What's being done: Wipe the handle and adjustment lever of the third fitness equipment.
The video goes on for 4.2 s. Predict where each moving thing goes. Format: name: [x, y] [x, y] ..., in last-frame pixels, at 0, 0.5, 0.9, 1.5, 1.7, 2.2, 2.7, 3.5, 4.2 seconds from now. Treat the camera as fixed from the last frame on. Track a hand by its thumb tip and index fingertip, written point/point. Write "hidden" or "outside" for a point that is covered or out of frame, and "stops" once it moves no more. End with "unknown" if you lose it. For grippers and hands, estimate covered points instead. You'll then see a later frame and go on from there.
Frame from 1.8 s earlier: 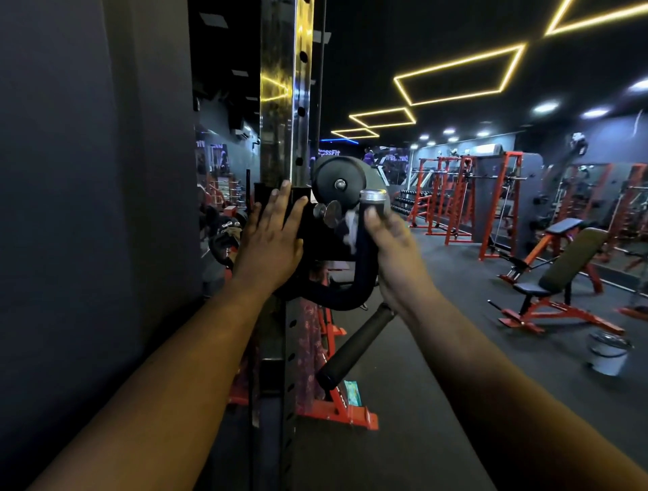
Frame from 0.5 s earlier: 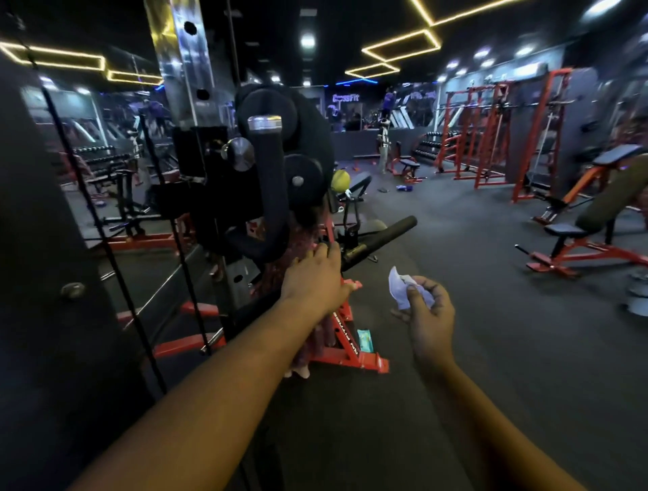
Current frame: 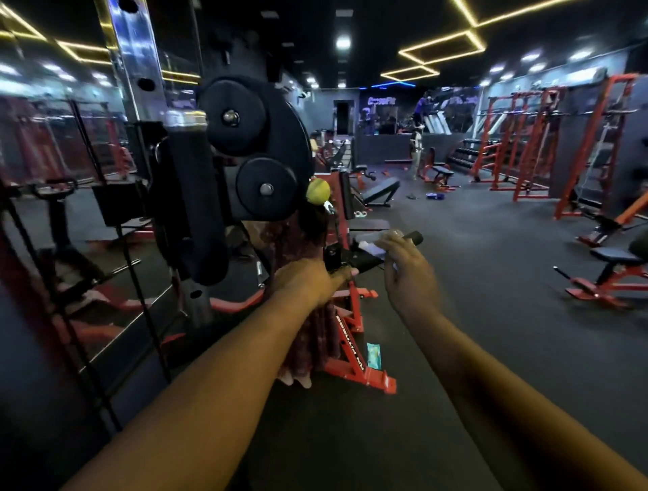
white cleaning wipe: [372, 249] [354, 248] [394, 245] [374, 259] [367, 264] [347, 279] [353, 275] [361, 277] [367, 278]
black straight cable bar handle: [335, 269] [336, 276] [334, 282] [334, 290] [328, 293] [330, 291] [332, 291] [334, 289] [332, 283]
left hand: [356, 269]/[319, 270] [349, 273]/[317, 273] [351, 281]/[314, 290] [348, 289]/[312, 300] [343, 291]/[310, 291] [349, 288]/[311, 289] [350, 287]/[320, 281] [361, 284]/[319, 282] [356, 278]/[318, 280]
right hand: [392, 257]/[379, 243] [347, 249]/[359, 266] [402, 242]/[398, 254] [384, 249]/[376, 264] [354, 264]/[354, 279] [349, 281]/[344, 278] [357, 287]/[357, 272] [350, 293]/[360, 275] [350, 290]/[362, 273]

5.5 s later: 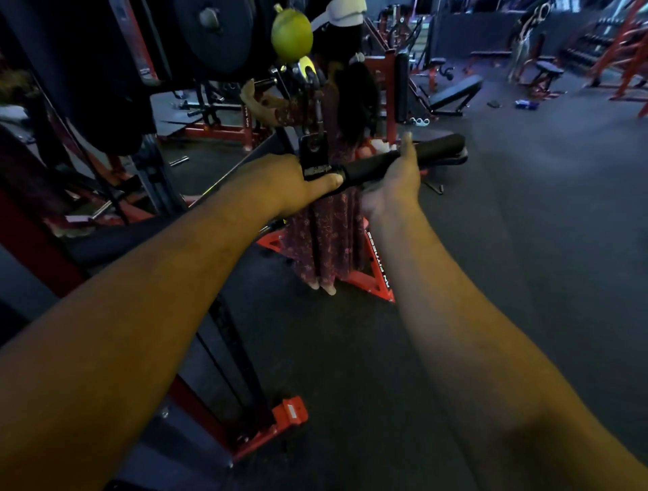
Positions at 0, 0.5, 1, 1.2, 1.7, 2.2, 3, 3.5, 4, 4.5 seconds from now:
white cleaning wipe: [381, 148] [389, 146] [397, 145] [446, 124] [431, 134] [414, 146] [440, 140] [413, 136] [374, 173] [349, 184]
left hand: [345, 176]/[301, 183] [338, 181]/[298, 187] [345, 180]/[298, 186] [341, 179]/[299, 189] [344, 175]/[303, 185] [335, 174]/[296, 177] [342, 173]/[306, 180] [340, 173]/[307, 185] [342, 171]/[315, 183] [341, 171]/[319, 170]

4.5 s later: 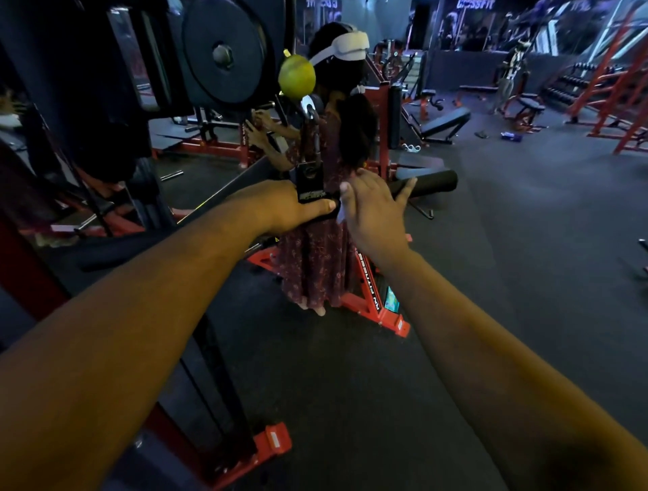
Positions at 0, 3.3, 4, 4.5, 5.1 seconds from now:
white cleaning wipe: [341, 213] [387, 175] [372, 191] [198, 216] [167, 259]
black straight cable bar handle: [314, 206] [308, 216] [289, 218] [271, 230] [249, 242]
left hand: [335, 200]/[313, 198] [326, 213]/[294, 216] [172, 249]/[140, 201] [67, 309]/[96, 255] [84, 338]/[98, 296]
right hand: [350, 183]/[345, 196] [396, 186]/[403, 160] [374, 192]/[382, 180] [225, 245]/[221, 208] [197, 286]/[183, 253]

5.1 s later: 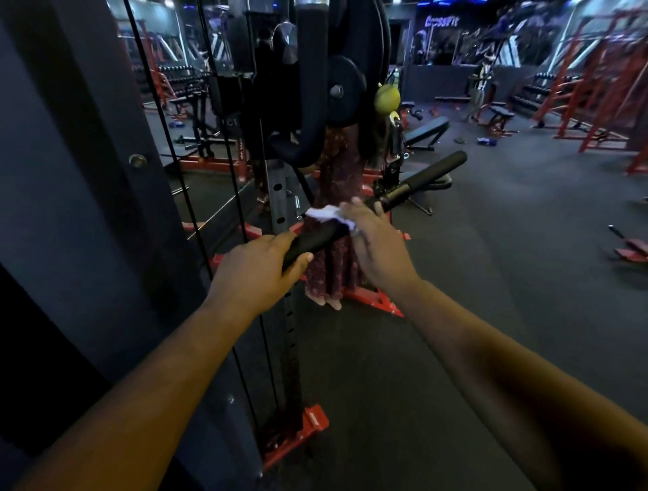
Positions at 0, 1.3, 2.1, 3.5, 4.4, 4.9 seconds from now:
white cleaning wipe: [330, 215] [378, 217] [360, 209] [320, 230] [385, 181] [377, 224]
black straight cable bar handle: [395, 195] [395, 186] [398, 188] [395, 182] [364, 216] [398, 173]
left hand: [309, 254]/[295, 237] [330, 260]/[319, 242] [336, 260]/[319, 238] [306, 262]/[294, 244] [347, 259]/[335, 234] [350, 261]/[339, 236]
right hand: [352, 229]/[338, 211] [336, 223]/[369, 217] [384, 198]/[347, 211] [332, 232]/[328, 223] [365, 190]/[385, 186] [400, 190]/[364, 200]

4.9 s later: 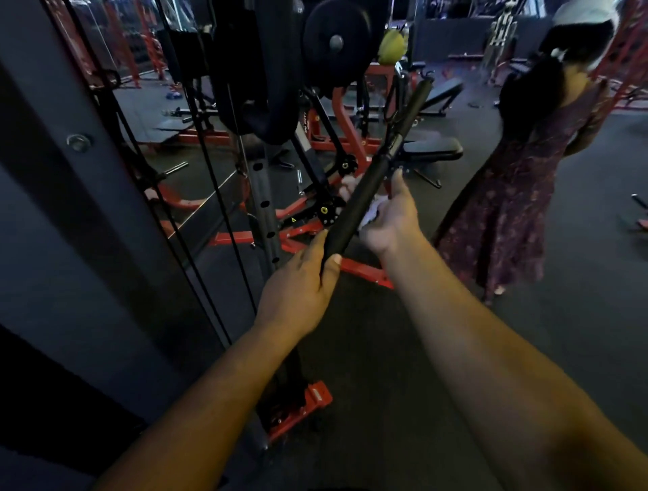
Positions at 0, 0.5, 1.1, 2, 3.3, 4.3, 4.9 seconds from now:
white cleaning wipe: [371, 208] [376, 167] [374, 230] [315, 218] [363, 192] [322, 240] [394, 338]
black straight cable bar handle: [393, 148] [406, 153] [393, 153] [394, 152] [396, 157] [380, 171] [403, 183]
left hand: [335, 255]/[324, 224] [325, 258]/[316, 233] [321, 256]/[306, 230] [315, 255]/[309, 235] [307, 278]/[298, 251] [310, 301]/[301, 267] [325, 332]/[286, 286]
right hand: [397, 168]/[355, 180] [407, 154]/[360, 170] [383, 217]/[374, 225] [334, 227]/[322, 207] [388, 162]/[357, 180] [344, 274]/[322, 243] [416, 350]/[390, 331]

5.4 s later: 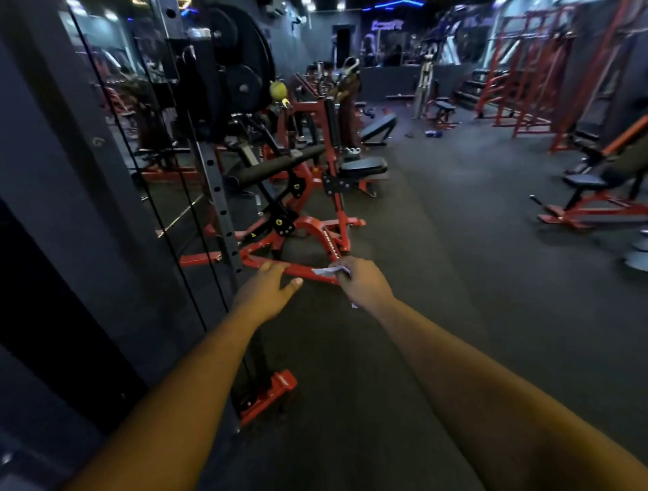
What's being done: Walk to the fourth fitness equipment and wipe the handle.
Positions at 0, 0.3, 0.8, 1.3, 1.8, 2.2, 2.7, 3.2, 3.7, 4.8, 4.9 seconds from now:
white cleaning wipe: [330, 270] [356, 295] [454, 315] outside outside outside outside outside [574, 178] [442, 166] [430, 161]
left hand: [300, 278]/[288, 265] [324, 298]/[314, 280] [429, 315]/[414, 289] outside/[624, 301] outside outside outside outside [572, 177]/[554, 171] [443, 167]/[427, 165] [429, 163]/[415, 160]
right hand: [342, 273]/[332, 269] [365, 298]/[355, 296] [467, 320]/[458, 316] outside outside outside outside outside [582, 176]/[580, 180] [448, 163]/[444, 165] [436, 159]/[431, 161]

